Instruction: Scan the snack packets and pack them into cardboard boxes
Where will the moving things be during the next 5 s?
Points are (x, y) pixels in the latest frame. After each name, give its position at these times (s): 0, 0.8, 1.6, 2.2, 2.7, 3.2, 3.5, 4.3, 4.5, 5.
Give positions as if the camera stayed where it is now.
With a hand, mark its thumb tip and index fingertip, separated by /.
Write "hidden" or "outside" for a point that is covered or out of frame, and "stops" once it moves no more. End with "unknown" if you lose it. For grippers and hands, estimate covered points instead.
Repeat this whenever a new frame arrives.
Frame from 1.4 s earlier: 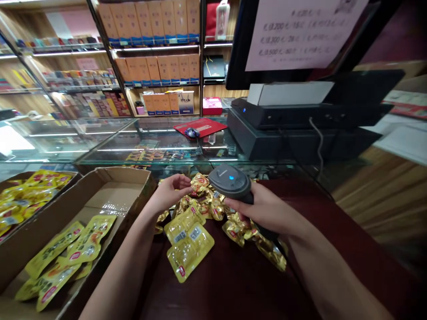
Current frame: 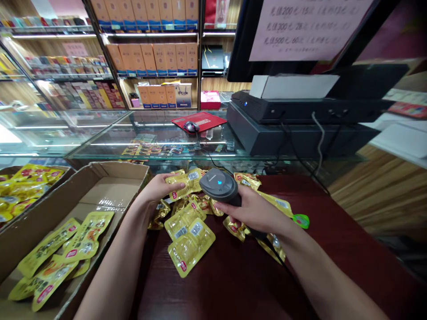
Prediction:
gray barcode scanner: (221, 187) (220, 191) (224, 189) (225, 184) (226, 186) (222, 187) (222, 186) (211, 200) (212, 200) (232, 184)
wide yellow snack packet: (183, 184) (158, 185) (34, 261) stops
narrow yellow snack packet: (182, 220) (182, 220) (182, 220) (180, 225) (181, 195) (188, 179) (188, 179) (139, 202) (124, 210) (80, 230)
left hand: (188, 185)/(186, 180) (147, 196)/(145, 186) (181, 200)/(178, 193) (190, 217)/(193, 204) (186, 188)/(182, 180) (188, 182)/(178, 180) (187, 184)/(179, 180) unknown
right hand: (213, 204)/(210, 192) (207, 213)/(212, 205) (213, 211)/(214, 199) (219, 202)/(216, 192) (218, 202)/(215, 188) (214, 204)/(211, 190) (216, 203)/(212, 190) (200, 221)/(211, 216) (201, 223)/(212, 215) (224, 205)/(221, 193)

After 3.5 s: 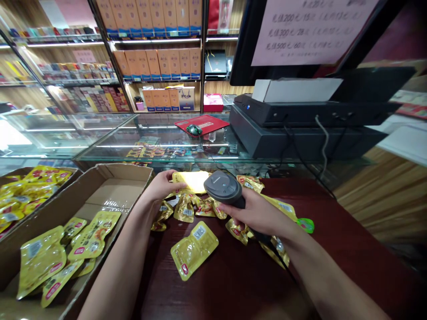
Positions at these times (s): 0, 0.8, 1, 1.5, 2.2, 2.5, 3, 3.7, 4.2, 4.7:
gray barcode scanner: (225, 188) (214, 202) (215, 202) (235, 187) (234, 186) (229, 189) (226, 190) (226, 192) (230, 192) (228, 195)
narrow yellow snack packet: (191, 181) (143, 204) (128, 211) (86, 230) (86, 230) (86, 230) (86, 230) (86, 230) (86, 230) hidden
square yellow snack packet: (195, 250) (195, 250) (195, 250) (195, 250) (196, 240) (190, 193) (193, 187) (194, 186) (176, 185) outside
right hand: (218, 205)/(214, 192) (203, 223)/(214, 218) (204, 225)/(214, 218) (226, 208)/(223, 196) (227, 203)/(224, 194) (222, 204)/(218, 191) (218, 206)/(214, 192) (219, 208)/(214, 195) (220, 211)/(220, 201) (218, 220)/(228, 213)

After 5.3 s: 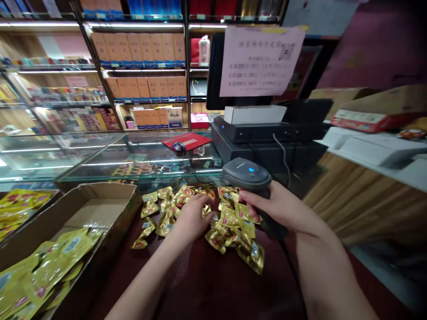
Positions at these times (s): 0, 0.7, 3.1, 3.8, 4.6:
gray barcode scanner: (248, 177) (245, 176) (189, 207) (176, 207) (203, 194)
shallow cardboard box: (67, 244) (67, 244) (67, 244) outside (44, 309)
slim yellow snack packet: hidden hidden (162, 190) (57, 214) (76, 256)
oblong yellow snack packet: (239, 220) (239, 212) (172, 232) stops
left hand: (212, 212)/(213, 206) (245, 239)/(246, 221) (156, 195)/(149, 191) (33, 228)/(18, 225) (141, 241)/(133, 251)
right hand: (236, 193)/(245, 200) (233, 191)/(241, 196) (177, 221)/(186, 221) (158, 227)/(175, 228) (183, 214)/(199, 221)

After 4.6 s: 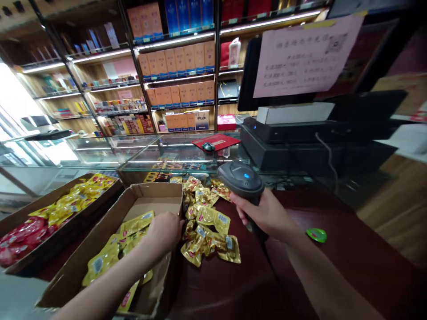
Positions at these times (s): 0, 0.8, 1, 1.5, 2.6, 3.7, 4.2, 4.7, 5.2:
gray barcode scanner: (242, 182) (235, 185) (230, 186) (224, 197) (223, 198) (257, 178) (236, 188) (199, 193) (201, 194)
oblong yellow snack packet: (213, 219) (216, 205) (193, 191) (190, 183) (174, 178) (163, 231) stops
gold and red foil snack packet: hidden hidden hidden hidden hidden (194, 187) (193, 188) (178, 180) (186, 180)
left hand: (182, 220)/(175, 228) (207, 210)/(209, 200) (196, 197)/(193, 192) (189, 188)/(190, 185) (173, 182)/(172, 178) (210, 195)/(208, 187) (205, 205)/(204, 199) (190, 190)/(177, 189) (191, 190)/(180, 188)
right hand: (226, 196)/(238, 205) (222, 198)/(233, 204) (218, 201)/(231, 207) (217, 212)/(218, 211) (212, 216)/(225, 224) (244, 192)/(252, 203) (227, 204)/(235, 206) (189, 208)/(197, 207) (191, 208)/(194, 207)

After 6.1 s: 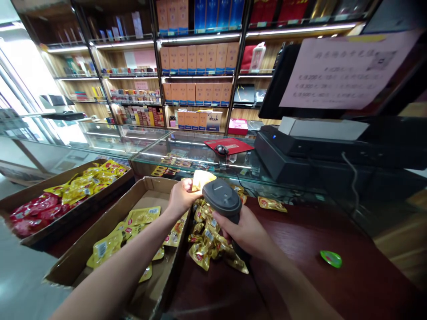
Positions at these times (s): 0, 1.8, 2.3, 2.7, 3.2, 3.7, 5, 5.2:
gray barcode scanner: (223, 200) (308, 178) (260, 184) (219, 206) (217, 204) (222, 202) (276, 234) (276, 235)
gold and red foil snack packet: (202, 181) (148, 203) (148, 203) (148, 203) (148, 203) (148, 203) hidden hidden
small gold foil snack packet: hidden (239, 198) (215, 180) (206, 177) (210, 178) (212, 176) (142, 209) (142, 209)
gold foil snack packet with barcode: (236, 260) (236, 260) (236, 260) (236, 260) (236, 260) (236, 260) (236, 260) (234, 252)
left hand: (206, 193)/(201, 188) (236, 206)/(241, 196) (217, 186)/(215, 184) (209, 188)/(208, 182) (211, 191)/(211, 184) (215, 192)/(216, 185) (231, 252)/(240, 242) (224, 253)/(234, 242)
right hand: (211, 214)/(214, 214) (287, 190)/(291, 204) (244, 194)/(249, 204) (202, 221)/(213, 224) (203, 217)/(211, 219) (207, 213)/(217, 215) (251, 245)/(262, 256) (252, 246)/(262, 255)

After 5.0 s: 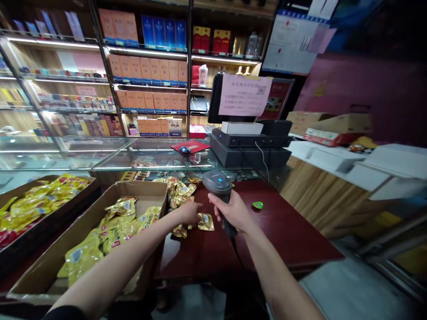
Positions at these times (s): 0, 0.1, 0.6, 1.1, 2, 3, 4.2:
gray barcode scanner: (218, 185) (219, 186) (202, 197) (200, 195) (195, 192) (215, 197) (208, 212)
gold foil snack packet with barcode: (205, 222) (204, 221) (191, 176) (192, 175) (153, 168) (124, 205) (124, 205)
crinkled gold foil snack packet: hidden hidden (177, 230) (177, 230) (177, 230) (177, 230) (190, 192)
left hand: (202, 219)/(207, 211) (197, 223)/(203, 214) (194, 188)/(186, 180) (192, 188)/(188, 182) (156, 181)/(151, 173) (191, 198)/(188, 191) (193, 201)/(185, 196)
right hand: (206, 194)/(214, 201) (207, 195)/(215, 201) (193, 209)/(197, 206) unknown

